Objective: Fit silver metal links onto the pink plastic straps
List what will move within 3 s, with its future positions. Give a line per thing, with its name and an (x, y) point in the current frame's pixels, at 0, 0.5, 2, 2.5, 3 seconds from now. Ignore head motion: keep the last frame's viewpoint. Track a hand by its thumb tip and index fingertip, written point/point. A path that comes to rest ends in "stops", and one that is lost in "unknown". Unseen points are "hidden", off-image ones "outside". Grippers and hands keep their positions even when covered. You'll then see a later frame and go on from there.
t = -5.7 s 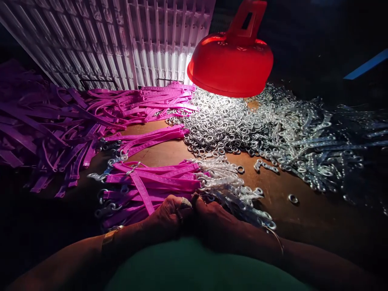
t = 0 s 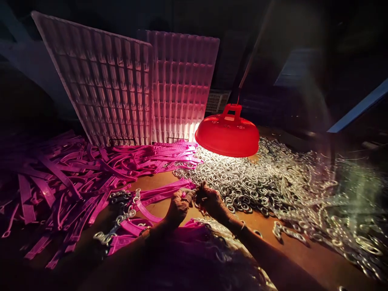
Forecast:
pink plastic strap: (152, 217) (144, 210) (159, 215) (157, 234) (156, 261)
left hand: (195, 194)/(194, 198) (189, 194)/(185, 200) (203, 199)/(196, 205) (210, 223)/(201, 236) outside
right hand: (200, 186)/(199, 196) (196, 198)/(195, 195) (198, 197)/(201, 197) (211, 241)/(210, 227) outside

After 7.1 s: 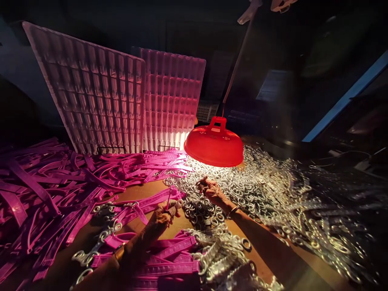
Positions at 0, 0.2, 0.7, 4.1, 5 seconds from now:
pink plastic strap: (142, 217) (146, 217) (147, 218) hidden (143, 278)
silver metal link: (199, 184) (198, 198) (183, 200) (185, 198) hidden
left hand: (180, 205)/(180, 209) (180, 207)/(180, 212) (182, 201)/(179, 209) (188, 200)/(185, 211) outside
right hand: (200, 186)/(199, 188) (196, 201)/(196, 201) (186, 202)/(188, 204) (187, 195)/(189, 198) outside

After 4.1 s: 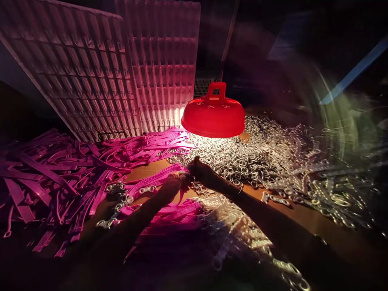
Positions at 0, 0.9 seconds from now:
left hand: (189, 173)/(188, 182) (202, 264)/(202, 282)
right hand: (188, 168)/(191, 171) (203, 264)/(198, 261)

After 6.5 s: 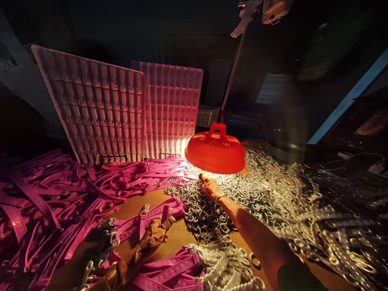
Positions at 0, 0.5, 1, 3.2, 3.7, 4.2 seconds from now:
pink plastic strap: (142, 228) (143, 233) (143, 238) (148, 227) (145, 243) (138, 271)
silver metal link: (201, 175) (200, 211) hidden (184, 213) (182, 215) outside
right hand: (201, 183)/(201, 182) (199, 211)/(201, 212) unknown

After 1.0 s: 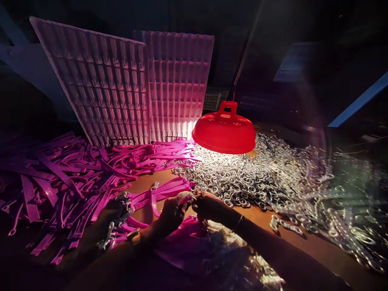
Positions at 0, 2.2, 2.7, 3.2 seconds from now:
pink plastic strap: (155, 207) (159, 199) (157, 210) (153, 228)
silver metal link: hidden (191, 189) (189, 190) (208, 252)
left hand: (189, 201)/(193, 200) (185, 192)/(185, 196) unknown

